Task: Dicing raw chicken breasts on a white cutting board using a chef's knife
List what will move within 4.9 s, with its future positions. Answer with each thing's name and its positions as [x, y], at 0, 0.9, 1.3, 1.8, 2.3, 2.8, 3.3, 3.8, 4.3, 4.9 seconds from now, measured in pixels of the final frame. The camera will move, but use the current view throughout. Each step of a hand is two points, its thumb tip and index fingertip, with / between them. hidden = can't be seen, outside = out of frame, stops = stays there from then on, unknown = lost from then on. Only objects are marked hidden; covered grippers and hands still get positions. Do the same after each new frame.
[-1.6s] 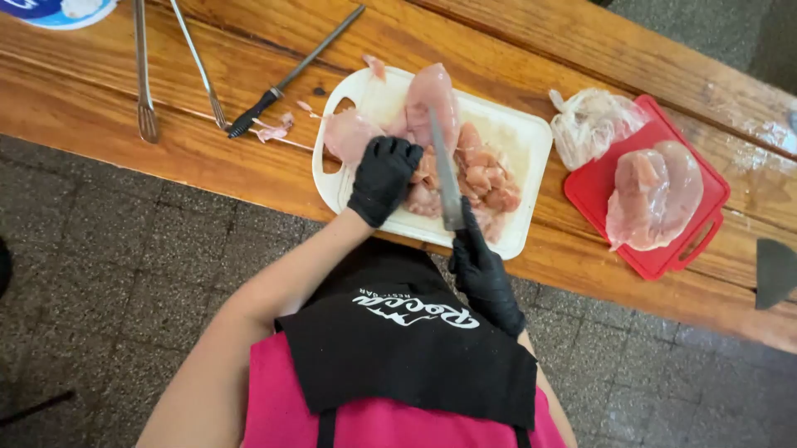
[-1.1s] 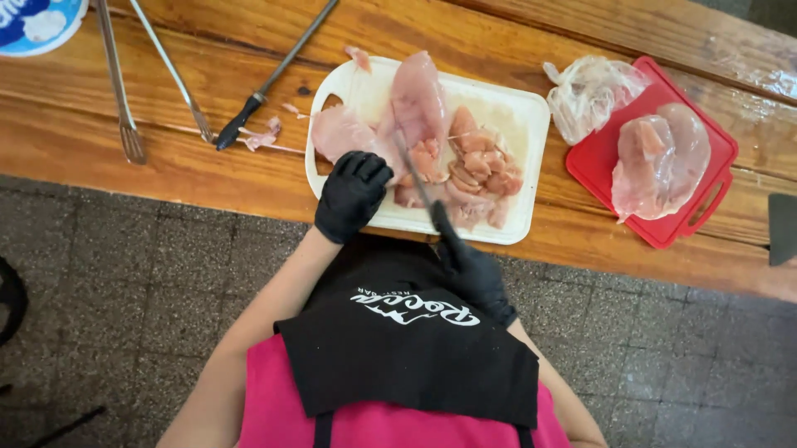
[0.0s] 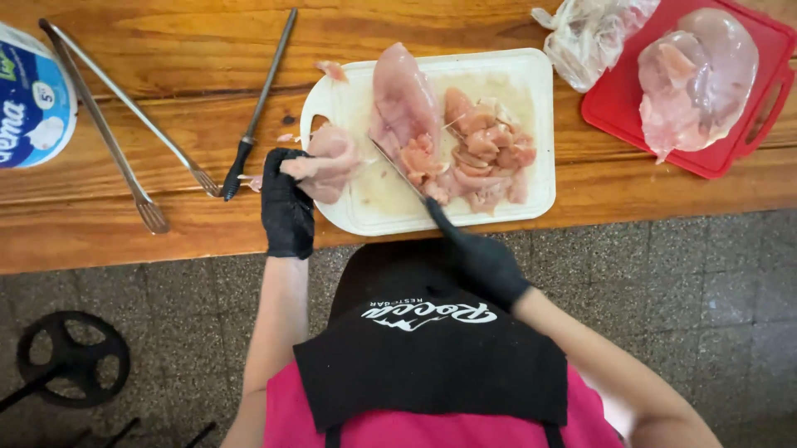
chef's knife: [416, 189] [650, 186] [731, 165] [749, 185] [594, 128] [504, 142] [526, 193] [552, 207] [570, 169] [543, 156]
long thick chicken breast piece: [405, 109] [383, 98] [648, 55] [680, 23] [623, 49] stops
flat tapered chicken fillet: [326, 164] [458, 195] [458, 195] [458, 195] [369, 189] [366, 183] [379, 138] stops
small chicken strip: [463, 188] [463, 188] [463, 188] [463, 188] [463, 188] [463, 188] [463, 188] [464, 186] [469, 189] [425, 142]
left hand: [295, 167]/[293, 157] [410, 94]/[380, 67] [671, 64]/outside [646, 54]/[650, 13] [361, 179]/[318, 144] [376, 181]/[348, 157] [360, 187]/[373, 172] [434, 171]/[446, 173] [452, 200]/[465, 195] [451, 175]/[447, 150]
right hand: [438, 262]/[438, 230] [651, 227]/[650, 201] [715, 214]/[744, 174] [710, 215]/[734, 174] [603, 182]/[618, 132] [520, 170]/[535, 134] [514, 234]/[533, 211] [534, 251]/[565, 224] [564, 212]/[579, 189] [548, 198]/[559, 169]

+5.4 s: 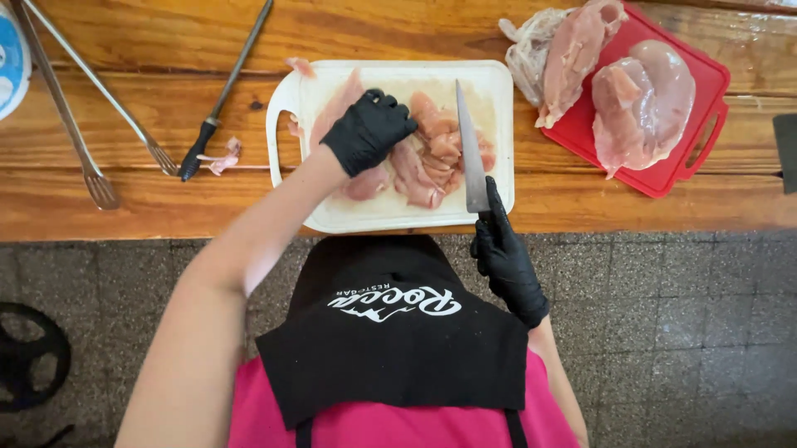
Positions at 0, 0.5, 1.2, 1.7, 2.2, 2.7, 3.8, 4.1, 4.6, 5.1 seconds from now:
chef's knife: [474, 177] [462, 185] [419, 170] [430, 200] [446, 192] [421, 175] [422, 203] [431, 194] [410, 180] [426, 197]
small chicken strip: [411, 168] [389, 163] [390, 142] [389, 133] [408, 145] [407, 135] [396, 143] [371, 105] [382, 133] [381, 131]
left hand: [395, 131]/[405, 126] [385, 179]/[391, 140] [395, 154]/[390, 136] [385, 128]/[382, 117] [413, 152]/[410, 143] [408, 140]/[411, 120] [381, 141]/[386, 122] [387, 128]/[382, 95] [395, 166]/[390, 150] [381, 136]/[383, 120]
right hand: [480, 226]/[488, 193] [468, 228]/[474, 204] [420, 226]/[426, 202] [431, 271]/[441, 246] [443, 234]/[454, 212] [428, 213]/[433, 175] [420, 263]/[432, 254] [434, 237]/[440, 212] [417, 235]/[426, 218] [440, 249]/[443, 221]

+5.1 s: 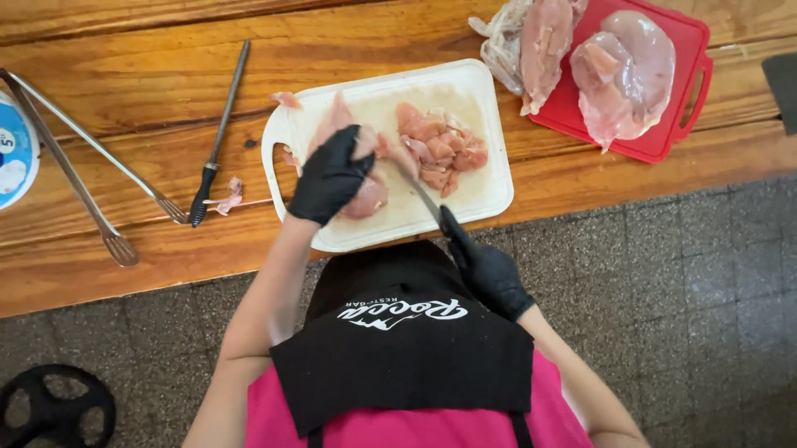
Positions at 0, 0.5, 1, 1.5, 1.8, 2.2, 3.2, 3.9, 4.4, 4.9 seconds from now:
chef's knife: [428, 202] [428, 194] [389, 151] [494, 195] [443, 198] [367, 178] [362, 199] [385, 220] [394, 203] [342, 152]
flat tapered chicken fillet: [345, 159] [345, 159] [345, 159] [345, 159] [351, 164] [332, 160] [329, 154] [331, 158] [328, 163] [328, 153]
small chicken strip: [374, 144] [378, 157] [383, 148] [407, 130] hidden hidden hidden hidden hidden hidden
left hand: [375, 151]/[374, 135] [388, 180]/[370, 154] [384, 168]/[374, 160] [417, 150]/[406, 113] [344, 172]/[335, 147] [343, 179]/[335, 147] [333, 163]/[333, 133] [337, 187]/[346, 158] [326, 153]/[318, 129] [331, 136]/[318, 118]
right hand: [451, 249]/[450, 221] [440, 246]/[442, 207] [406, 210]/[401, 184] [502, 251]/[500, 219] [458, 251]/[461, 220] [381, 221]/[383, 187] [359, 249]/[372, 228] [398, 291]/[407, 258] [397, 246]/[407, 226] [354, 191]/[353, 165]

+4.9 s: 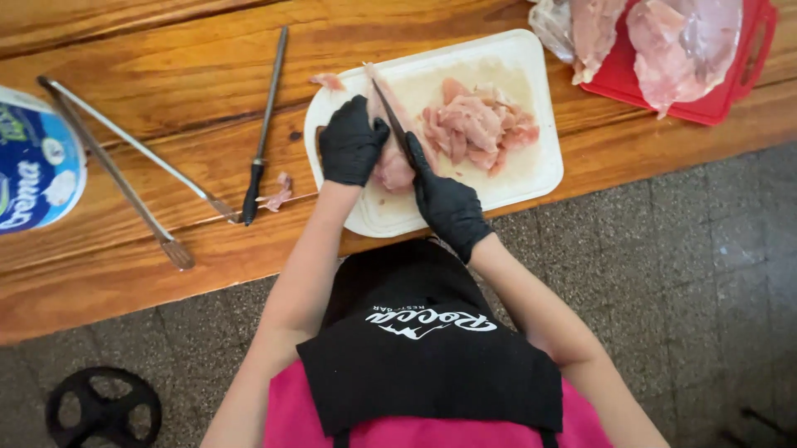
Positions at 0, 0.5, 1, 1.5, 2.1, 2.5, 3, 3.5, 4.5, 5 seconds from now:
chef's knife: [401, 137] [414, 150] [442, 189] [472, 172] [455, 218] [428, 195] [477, 148] [393, 135] [393, 137] [447, 188]
flat tapered chicken fillet: [386, 139] [394, 145] [394, 152] [351, 200] [389, 201] [392, 201] [398, 141] [386, 132] [391, 135] [394, 140]
left hand: [381, 121]/[365, 103] [379, 115]/[367, 103] [393, 123]/[367, 106] [352, 153]/[344, 141] [414, 165]/[407, 170] [409, 138]/[407, 138] [381, 102]/[365, 82] [389, 141]/[378, 123] [382, 137]/[371, 133] [378, 167]/[385, 149]
right hand: [415, 177]/[413, 150] [428, 209]/[425, 175] [456, 270]/[458, 216] [490, 226]/[486, 191] [472, 243]/[459, 214] [452, 255]/[448, 213] [490, 197]/[493, 150] [423, 176]/[407, 136] [420, 185]/[409, 144] [482, 241]/[473, 208]

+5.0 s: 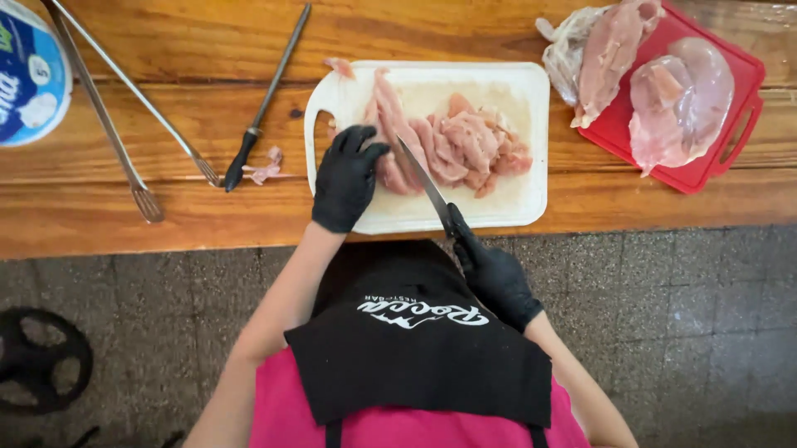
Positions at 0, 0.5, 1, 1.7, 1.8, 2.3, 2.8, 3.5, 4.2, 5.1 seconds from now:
chef's knife: [435, 197] [401, 161] [402, 157] [432, 193] [421, 190] [420, 184] [476, 199] [522, 167] [500, 177] [429, 194]
flat tapered chicken fillet: [394, 139] [390, 139] [392, 136] [389, 147] [390, 147] [349, 153] [335, 202] [387, 173] [391, 156] [372, 154]
left hand: [373, 162]/[383, 146] [383, 132]/[364, 121] [378, 128]/[365, 119] [397, 163]/[368, 129] [391, 159]/[369, 130] [335, 135]/[306, 101] [326, 178]/[312, 138] [379, 175]/[360, 146] [410, 175]/[393, 127] [402, 163]/[394, 131]
right hand: [457, 255]/[455, 222] [407, 229]/[414, 201] [418, 206]/[411, 178] [440, 252]/[449, 209] [438, 236]/[437, 202] [440, 230]/[429, 189] [497, 253]/[491, 217] [522, 218]/[535, 184] [499, 222]/[507, 200] [436, 244]/[437, 214]

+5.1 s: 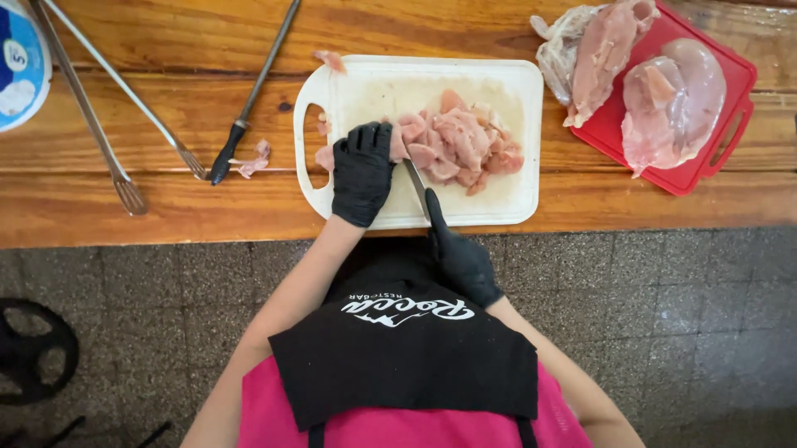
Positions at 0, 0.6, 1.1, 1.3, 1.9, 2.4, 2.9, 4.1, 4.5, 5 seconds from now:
chef's knife: [420, 189] [403, 144] [421, 146] [420, 167] [376, 123] [376, 122] [407, 186] [402, 194] [383, 173] [389, 181]
flat tapered chicken fillet: [364, 147] [377, 144] [378, 148] [373, 150] [364, 151] [370, 149] [371, 154] [364, 168] stops
left hand: [394, 156]/[386, 123] [400, 154]/[384, 134] [401, 181]/[381, 126] [385, 164]/[367, 125] [382, 157]/[370, 133] [384, 158]/[367, 137] [395, 163]/[377, 157] [369, 174]/[356, 148] [365, 176]/[356, 148] [372, 179]/[352, 155]
right hand: [425, 240]/[428, 210] [410, 188]/[423, 178] [427, 195]/[430, 164] [431, 222]/[430, 185] [395, 179]/[390, 138] [406, 171]/[398, 154] [412, 265]/[422, 210] [421, 264]/[421, 217] [405, 224]/[407, 206] [412, 230]/[407, 197]

